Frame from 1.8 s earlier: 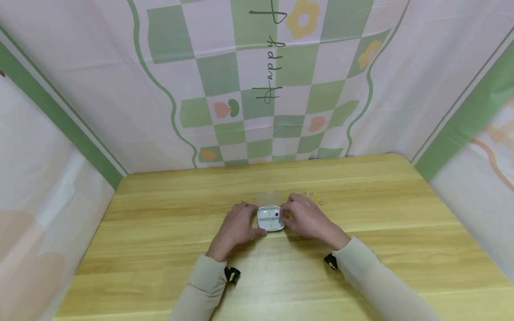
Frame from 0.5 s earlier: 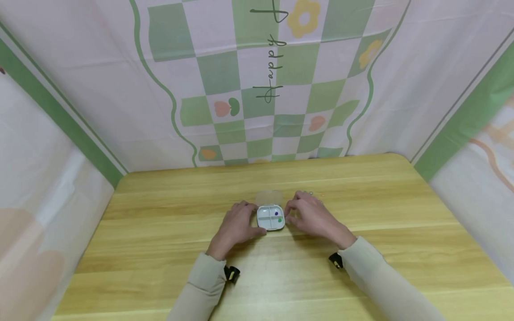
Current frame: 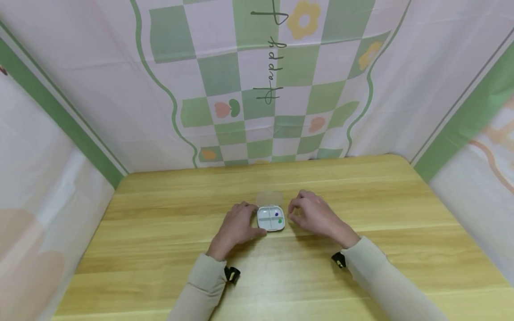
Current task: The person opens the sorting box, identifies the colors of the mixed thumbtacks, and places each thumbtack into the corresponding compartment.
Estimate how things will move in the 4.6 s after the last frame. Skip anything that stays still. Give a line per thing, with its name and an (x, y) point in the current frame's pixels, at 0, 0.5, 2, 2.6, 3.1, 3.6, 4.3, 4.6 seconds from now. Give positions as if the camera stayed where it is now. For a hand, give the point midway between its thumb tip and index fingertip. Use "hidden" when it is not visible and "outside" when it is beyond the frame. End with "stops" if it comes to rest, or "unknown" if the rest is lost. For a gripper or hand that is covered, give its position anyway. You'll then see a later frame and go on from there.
right hand: (300, 216) (302, 214) (311, 210) (317, 207) (322, 207) (328, 205) stops

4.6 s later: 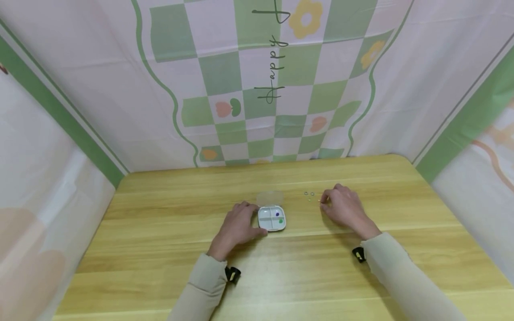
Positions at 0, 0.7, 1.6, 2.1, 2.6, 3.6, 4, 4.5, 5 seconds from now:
purple thumbtack: (321, 203) (320, 203) (319, 203) (317, 204) (313, 204) (302, 205) (294, 206) (288, 207) (283, 208)
right hand: (332, 205) (332, 206) (330, 206) (327, 206) (324, 206) (313, 205) (305, 206) (299, 208) (295, 209)

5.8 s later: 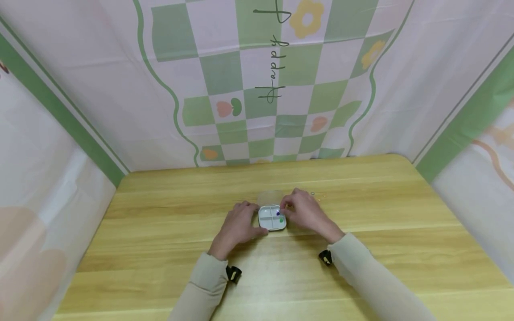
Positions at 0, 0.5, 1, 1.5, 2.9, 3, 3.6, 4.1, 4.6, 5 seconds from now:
right hand: (292, 211) (291, 212) (292, 212) (297, 210) (307, 207) (308, 206) (316, 202) stops

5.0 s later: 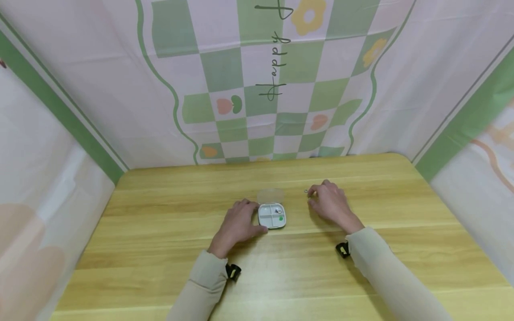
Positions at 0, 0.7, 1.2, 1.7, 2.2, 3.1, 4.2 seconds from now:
green thumbtack: (310, 197) (311, 197) (311, 197) (309, 198) (307, 198) (301, 199) (289, 207)
right hand: (319, 198) (322, 199) (323, 201) (321, 202) (319, 201) (312, 201) (300, 209)

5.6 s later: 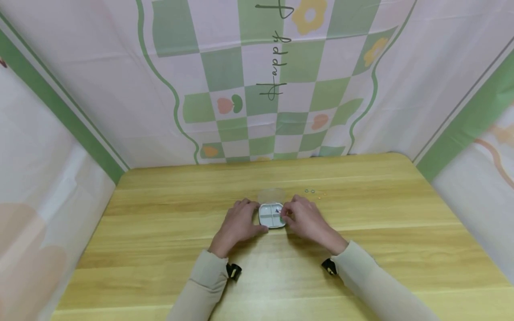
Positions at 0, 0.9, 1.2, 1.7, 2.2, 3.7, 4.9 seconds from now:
right hand: (293, 219) (294, 218) (295, 216) (299, 213) (302, 210) (314, 201) (329, 198)

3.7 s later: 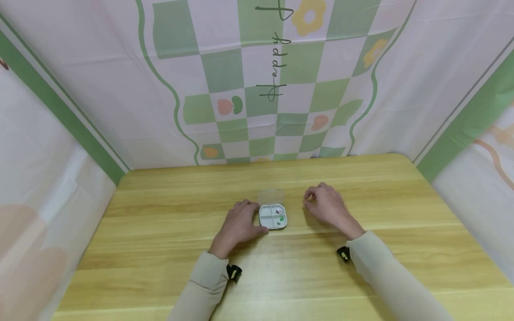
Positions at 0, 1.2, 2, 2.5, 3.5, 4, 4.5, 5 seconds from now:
yellow thumbtack: (320, 198) (320, 198) (319, 198) (319, 198) (319, 198) (316, 198) (307, 200) (298, 202)
right hand: (315, 202) (329, 199) (331, 199) (332, 200) (333, 201) (328, 201) (319, 202) (309, 205)

